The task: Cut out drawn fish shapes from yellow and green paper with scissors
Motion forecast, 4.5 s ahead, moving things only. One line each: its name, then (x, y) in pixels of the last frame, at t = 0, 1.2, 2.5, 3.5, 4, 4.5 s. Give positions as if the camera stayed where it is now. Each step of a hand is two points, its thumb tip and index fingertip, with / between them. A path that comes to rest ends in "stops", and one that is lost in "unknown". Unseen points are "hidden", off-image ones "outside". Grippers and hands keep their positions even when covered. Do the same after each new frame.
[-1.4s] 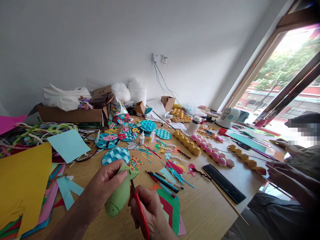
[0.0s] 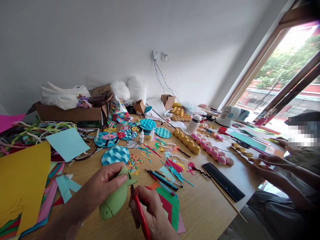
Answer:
red-handled scissors: (138, 203) (139, 207) (139, 208) (139, 211) (133, 215) (138, 173)
green paper fish cutout: (115, 198) (111, 202) (112, 204) (110, 208) (104, 208) (99, 209)
left hand: (128, 174)/(120, 184) (127, 181)/(122, 188) (128, 183)/(125, 189) (127, 188)/(121, 196) unknown
right hand: (129, 197)/(135, 213) (129, 200)/(139, 216) (130, 202)/(140, 215) (129, 206)/(141, 217) (122, 212)/(133, 226) (125, 184)/(131, 175)

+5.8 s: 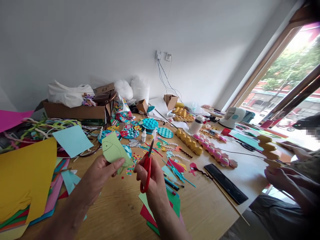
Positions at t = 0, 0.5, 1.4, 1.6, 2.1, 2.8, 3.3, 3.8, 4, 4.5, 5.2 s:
red-handled scissors: (148, 165) (140, 198) (141, 202) (141, 202) (141, 202) (142, 203) stops
green paper with drawn fish: (115, 151) (111, 149) (115, 154) (115, 155) (115, 156) (116, 157) (117, 160) (117, 161) stops
left hand: (126, 159)/(125, 165) (122, 159)/(119, 165) (122, 165)/(122, 170) (122, 166)/(122, 170) (122, 166)/(122, 171) (122, 167)/(122, 175) (123, 170)/(124, 175) (124, 171)/(125, 177) (124, 171)/(125, 178) (123, 171)/(126, 180) (124, 174)/(126, 183)
right hand: (137, 164)/(139, 168) (132, 196)/(134, 206) (131, 196)/(135, 211) (130, 196)/(135, 211) (131, 197)/(139, 211) (133, 199)/(142, 212) (130, 199)/(142, 214) (130, 199)/(143, 213) (131, 199)/(144, 213) (130, 201)/(143, 215) (131, 202)/(145, 213)

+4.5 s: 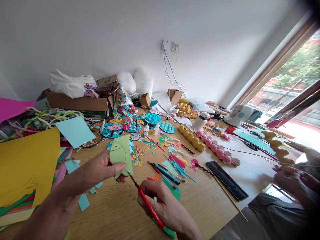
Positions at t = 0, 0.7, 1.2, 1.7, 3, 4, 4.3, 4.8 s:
green paper with drawn fish: (121, 154) (122, 156) (123, 152) (123, 153) (123, 154) (126, 157) stops
left hand: (126, 164)/(129, 173) (126, 167)/(128, 175) (126, 168)/(126, 175) (126, 168)/(128, 173) (126, 169)/(126, 174) (127, 172)/(128, 178) stops

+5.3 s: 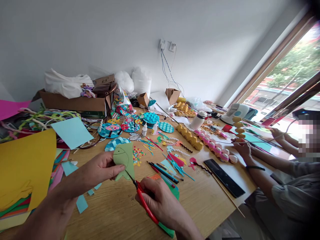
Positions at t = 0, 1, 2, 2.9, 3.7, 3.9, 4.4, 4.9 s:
green paper with drawn fish: (124, 160) (127, 151) (125, 154) (126, 153) (127, 155) (127, 156) (127, 157) (128, 159)
left hand: (125, 168)/(121, 175) (135, 160)/(130, 168) (136, 161)/(130, 169) (136, 162)/(130, 171) stops
right hand: (134, 193)/(145, 201) (136, 181)/(131, 194) (138, 181)/(132, 194) (134, 181)/(136, 198) (133, 183)/(136, 198) (133, 183)/(138, 199) (134, 183)/(135, 197) (133, 183)/(138, 198)

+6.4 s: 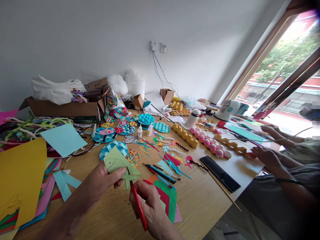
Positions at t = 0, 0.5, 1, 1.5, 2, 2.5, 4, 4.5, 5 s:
green paper with drawn fish: (119, 165) (120, 165) (120, 165) (121, 167) (121, 166) (121, 167) (124, 168) (123, 167) (123, 171)
right hand: (127, 190)/(134, 206) (128, 190)/(134, 205) (128, 189)/(132, 205) (128, 190)/(134, 204) (128, 189)/(132, 204) (128, 190)/(134, 204) (130, 188)/(128, 203) (130, 188)/(135, 204) (130, 191)/(135, 207)

